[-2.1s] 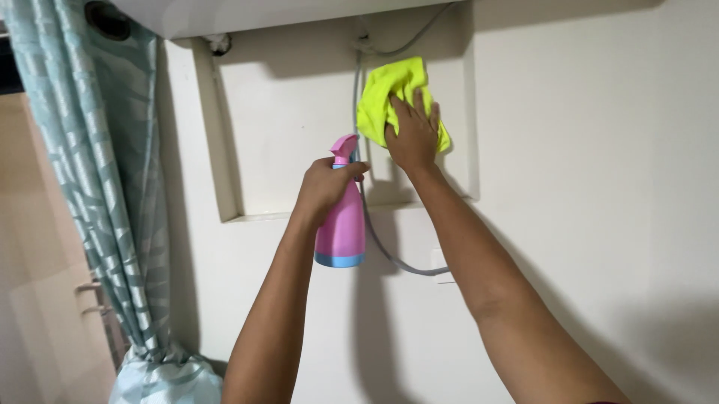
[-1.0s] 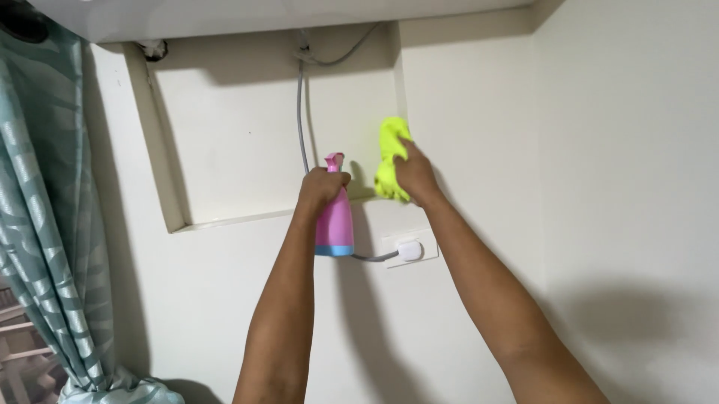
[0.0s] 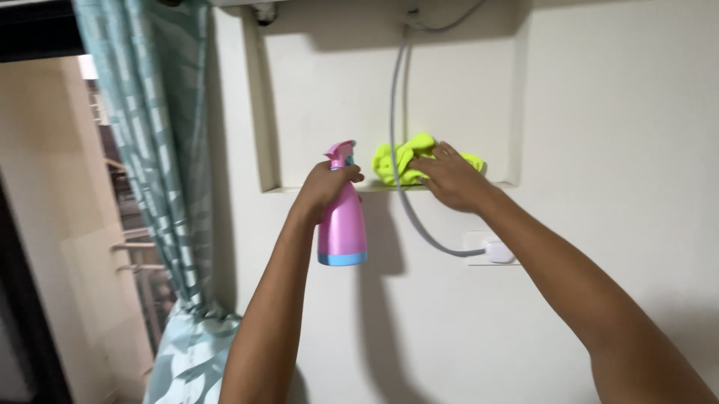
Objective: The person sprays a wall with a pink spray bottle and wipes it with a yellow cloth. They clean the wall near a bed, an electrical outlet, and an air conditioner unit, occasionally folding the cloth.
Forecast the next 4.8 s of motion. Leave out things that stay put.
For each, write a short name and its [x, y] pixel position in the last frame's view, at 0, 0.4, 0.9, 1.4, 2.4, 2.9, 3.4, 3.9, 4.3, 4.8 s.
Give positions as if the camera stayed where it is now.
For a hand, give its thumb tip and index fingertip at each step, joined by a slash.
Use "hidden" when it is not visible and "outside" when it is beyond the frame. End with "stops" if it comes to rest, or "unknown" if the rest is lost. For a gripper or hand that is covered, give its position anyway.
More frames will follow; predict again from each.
pink spray bottle: [343, 213] [293, 218] [274, 223] [265, 233] [251, 290] [220, 227] [245, 276] [247, 331] outside outside
neon yellow cloth: [416, 162] [356, 100] [477, 133] [283, 111] [319, 192] [337, 265] [218, 34] [233, 180] [302, 328] outside
left hand: [354, 170]/[353, 172] [307, 174]/[302, 171] [285, 178]/[283, 173] [275, 192]/[263, 190] [256, 248]/[250, 247] [219, 184]/[211, 190] [242, 235]/[235, 225] [236, 295]/[237, 282] [288, 385]/[290, 382] outside
right hand: [417, 177]/[408, 164] [359, 113]/[360, 84] [469, 136]/[469, 113] [281, 123]/[265, 107] [305, 208]/[292, 198] [341, 279]/[328, 270] [211, 57]/[204, 25] [225, 203]/[213, 193] [295, 373]/[287, 362] outside

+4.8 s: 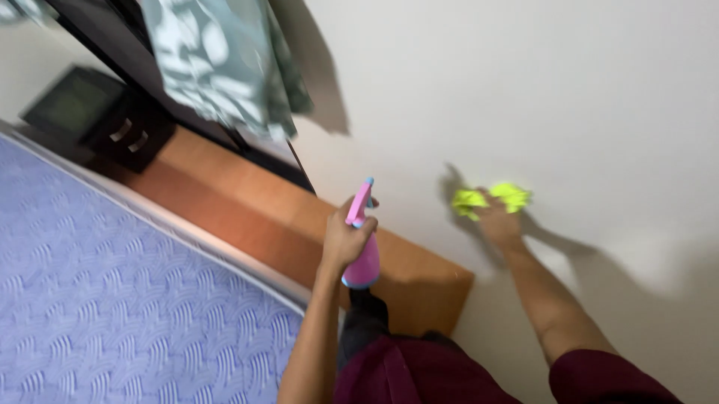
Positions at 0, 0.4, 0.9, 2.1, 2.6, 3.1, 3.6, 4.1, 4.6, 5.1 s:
pink spray bottle: [362, 247] [448, 239] [425, 256] [366, 255] [352, 214] [359, 232] [320, 281] [458, 243] [480, 282] [452, 285]
neon yellow cloth: [492, 199] [552, 227] hidden [421, 138] [409, 189] [389, 109] [382, 232] [623, 248] [697, 186] [519, 243]
left hand: [371, 221]/[373, 203] [465, 217]/[466, 205] [434, 235]/[429, 227] [364, 223]/[361, 219] [358, 184]/[352, 184] [361, 205]/[357, 209] [324, 257]/[321, 253] [479, 226]/[475, 210] [508, 262]/[499, 260] [474, 267]/[466, 262]
right hand: [486, 213]/[479, 208] [556, 234]/[571, 216] unknown

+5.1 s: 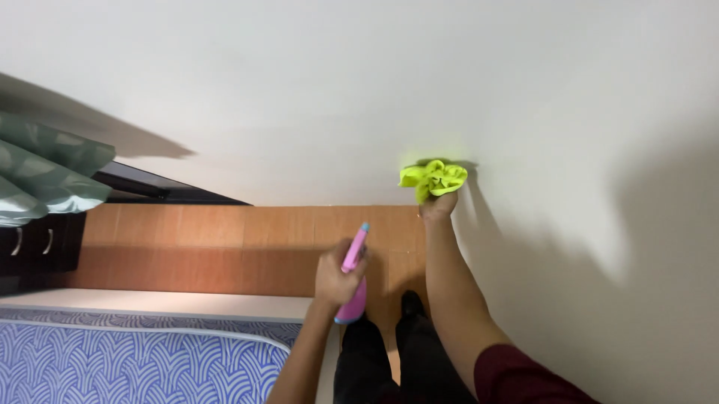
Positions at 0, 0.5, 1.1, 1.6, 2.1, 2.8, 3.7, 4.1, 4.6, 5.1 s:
pink spray bottle: [353, 285] [352, 227] [314, 256] [302, 258] [260, 282] [271, 260] [291, 237] [292, 300] [263, 352] [282, 282]
neon yellow cloth: [434, 178] [471, 87] [406, 182] [395, 95] [356, 186] [347, 133] [311, 111] [312, 173] [296, 224] [174, 169]
left hand: [367, 253]/[360, 249] [366, 199]/[358, 198] [323, 230]/[319, 216] [310, 225]/[306, 223] [264, 240]/[261, 241] [272, 232]/[266, 233] [293, 211]/[286, 208] [287, 274]/[282, 275] [257, 325]/[247, 323] [254, 255]/[258, 258]
right hand: [456, 173]/[442, 162] [413, 105]/[450, 86] [422, 169]/[405, 162] [349, 90]/[391, 78] [367, 162]/[350, 158] [312, 114]/[347, 124] [287, 155]/[291, 129] [327, 182]/[315, 170] [301, 217]/[293, 222] [206, 212]/[169, 186]

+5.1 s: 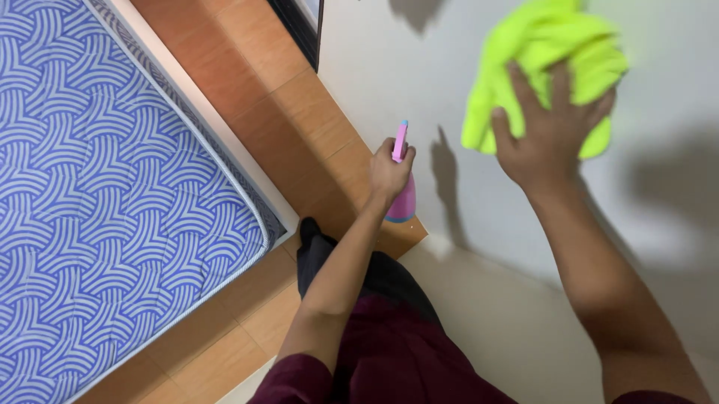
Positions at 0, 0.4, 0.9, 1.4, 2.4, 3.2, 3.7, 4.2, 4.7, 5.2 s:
pink spray bottle: [401, 185] [351, 173] [315, 141] [310, 181] outside outside outside outside outside outside
neon yellow cloth: [545, 73] [430, 63] outside [390, 161] outside outside outside outside outside outside
left hand: [411, 148]/[402, 150] [364, 152]/[356, 149] [323, 138]/[318, 136] [322, 172]/[313, 169] outside outside outside outside outside outside
right hand: [499, 115]/[519, 75] [429, 95]/[418, 72] [359, 15]/[346, 6] [394, 159]/[388, 151] outside outside outside outside outside outside

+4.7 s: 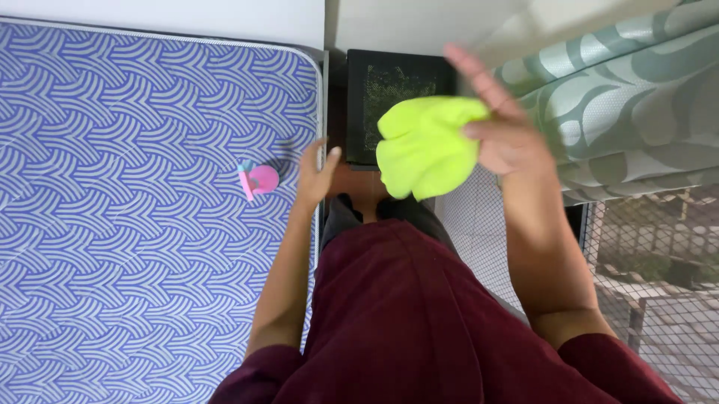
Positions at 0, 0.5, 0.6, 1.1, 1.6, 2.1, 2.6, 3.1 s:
neon yellow cloth: [427, 146] [390, 166] [395, 140] [419, 107] [407, 58] [418, 47] [407, 74] [429, 79]
left hand: [331, 151]/[319, 139] [346, 141]/[368, 159] [326, 120]/[346, 122] [324, 100]/[328, 87] [282, 53]/[252, 35] [247, 24]/[235, 2] [406, 52]/[409, 48] [428, 53]/[436, 24]
right hand: [466, 121]/[453, 46] [437, 138]/[427, 138] [463, 118]/[452, 116] [541, 65]/[521, 59] [559, 39]/[575, 27] [594, 22]/[604, 10] [426, 54]/[427, 49] [467, 57]/[452, 35]

